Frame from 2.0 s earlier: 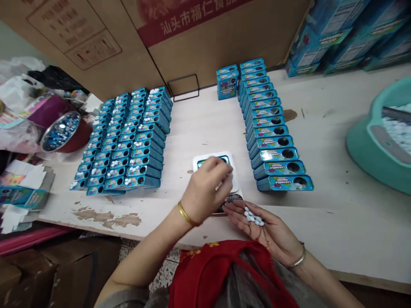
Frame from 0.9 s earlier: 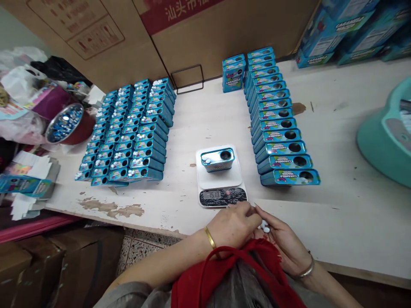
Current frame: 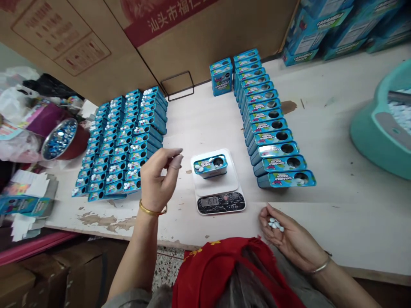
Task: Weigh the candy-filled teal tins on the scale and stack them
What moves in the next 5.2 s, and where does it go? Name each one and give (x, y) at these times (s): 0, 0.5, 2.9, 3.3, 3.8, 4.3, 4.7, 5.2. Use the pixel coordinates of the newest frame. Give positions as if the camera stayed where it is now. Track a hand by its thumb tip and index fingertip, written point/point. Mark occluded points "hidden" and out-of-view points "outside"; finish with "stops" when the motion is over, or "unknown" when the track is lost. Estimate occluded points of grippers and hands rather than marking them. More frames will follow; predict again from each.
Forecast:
teal candy tin: (135, 186) (135, 186) (123, 199) (159, 193) (207, 178) (207, 178) (207, 178) (207, 171)
handful of white candies: (276, 225) (271, 223) (269, 228) (267, 231) (267, 238) (261, 254) (258, 244) (232, 197)
left hand: (182, 161)/(185, 154) (181, 177)/(183, 169) (138, 197)/(139, 193) (167, 192)/(163, 190) (248, 219)/(244, 201) (256, 245)/(253, 238) (255, 243)/(250, 237) (207, 182)/(199, 161)
right hand: (265, 206)/(261, 213) (265, 213)/(259, 209) (261, 221)/(255, 218) (259, 219)/(253, 220) (264, 221)/(252, 224) (249, 233)/(239, 232) (246, 227)/(240, 228) (232, 182)/(223, 182)

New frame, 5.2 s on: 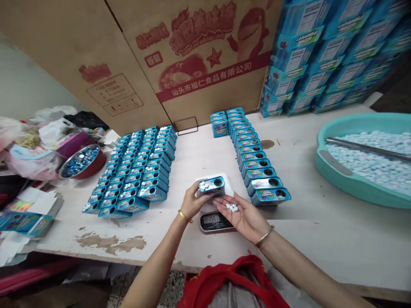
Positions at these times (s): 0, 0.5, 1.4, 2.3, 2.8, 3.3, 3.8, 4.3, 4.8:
handful of white candies: (232, 207) (235, 211) (247, 217) (259, 243) (243, 212) (252, 215) (252, 226) (248, 225) (249, 229)
left hand: (212, 195)/(206, 178) (211, 203)/(222, 201) (213, 193)/(204, 178) (257, 245)/(252, 242) (230, 202)/(235, 200) (209, 184)/(210, 175) (191, 219)/(190, 212) (199, 196)/(200, 192) (241, 229)/(245, 226)
right hand: (231, 195)/(224, 195) (230, 197)/(225, 190) (244, 207)/(237, 203) (246, 228)/(243, 222) (240, 201)/(236, 196) (247, 205)/(240, 198) (248, 217)/(240, 208) (243, 214)/(234, 207) (241, 213)/(233, 206)

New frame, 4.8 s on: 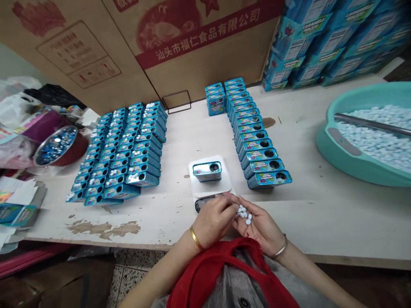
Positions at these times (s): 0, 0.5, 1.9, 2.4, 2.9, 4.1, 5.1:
teal candy tin: (207, 171) (209, 170) (211, 108) (217, 108) stops
teal candy tin: (142, 179) (142, 179) (142, 179) (142, 179) (133, 187) (207, 169) (208, 169)
handful of white candies: (244, 214) (247, 209) hidden hidden (262, 225) (258, 232) (231, 207)
left hand: (236, 215)/(240, 212) (215, 173)/(215, 163) (209, 113)/(211, 103) (201, 135)/(198, 122) (144, 188)/(144, 188) (254, 231)/(251, 226) (199, 174)/(201, 171)

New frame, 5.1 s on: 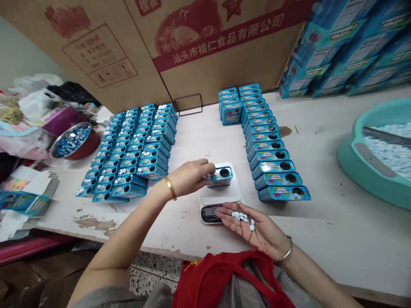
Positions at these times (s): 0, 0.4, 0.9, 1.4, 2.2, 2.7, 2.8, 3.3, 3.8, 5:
teal candy tin: (220, 176) (220, 176) (218, 175) (218, 175) (221, 183) (217, 186) (217, 184) (219, 174) stops
handful of white candies: (243, 219) (238, 212) (241, 202) (253, 220) (246, 203) (244, 203) (244, 200) (264, 218) (280, 232) (281, 248)
left hand: (211, 180)/(213, 177) (209, 177)/(213, 175) (213, 176)/(213, 166) (221, 186)/(215, 172) (220, 195)/(234, 193) (217, 194)/(227, 191) (215, 195)/(226, 190) (220, 181)/(216, 168) (260, 195)/(257, 191) (272, 246)/(270, 240)
right hand: (237, 204)/(226, 205) (233, 196)/(221, 199) (236, 191)/(231, 188) (246, 208)/(239, 206) (241, 189)/(235, 183) (240, 189)/(236, 185) (240, 188)/(236, 183) (260, 206)/(252, 200) (275, 221)/(270, 212) (266, 226)/(260, 219)

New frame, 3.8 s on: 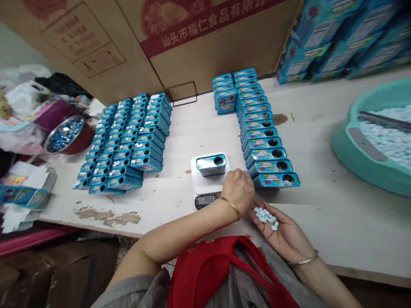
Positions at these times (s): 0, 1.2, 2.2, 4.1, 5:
handful of white candies: (266, 217) (265, 232) (252, 200) (249, 220) (264, 219)
left hand: (248, 184)/(247, 179) (257, 231)/(256, 225) (213, 157)/(218, 154) (239, 213)/(242, 213) (192, 157)/(191, 156)
right hand: (263, 207)/(258, 200) (252, 213)/(247, 206) (250, 189)/(242, 183) (243, 205)/(239, 199) (258, 205)/(251, 200)

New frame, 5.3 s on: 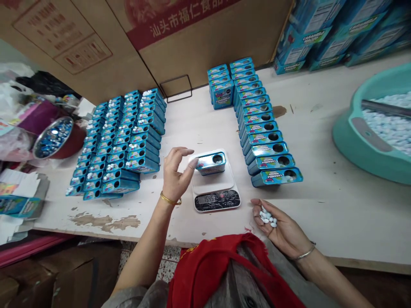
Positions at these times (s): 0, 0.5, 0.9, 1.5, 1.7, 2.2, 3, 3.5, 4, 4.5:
teal candy tin: (211, 163) (215, 107) (222, 102) stops
teal candy tin: (142, 166) (142, 166) (142, 166) (141, 173) (187, 166) (205, 167) (205, 167) (207, 173) (203, 173) (204, 163)
handful of white candies: (268, 217) (263, 216) (264, 221) (265, 228) (260, 229) (262, 225) (247, 212) (228, 193) (228, 187) (256, 204)
left hand: (199, 163)/(196, 154) (215, 112)/(216, 100) (210, 114)/(206, 99) (150, 173)/(150, 172) (189, 169)/(185, 168) (193, 160)/(188, 151) (197, 180)/(186, 154) (206, 184)/(221, 181) (200, 181)/(208, 171) (205, 173)/(192, 154)

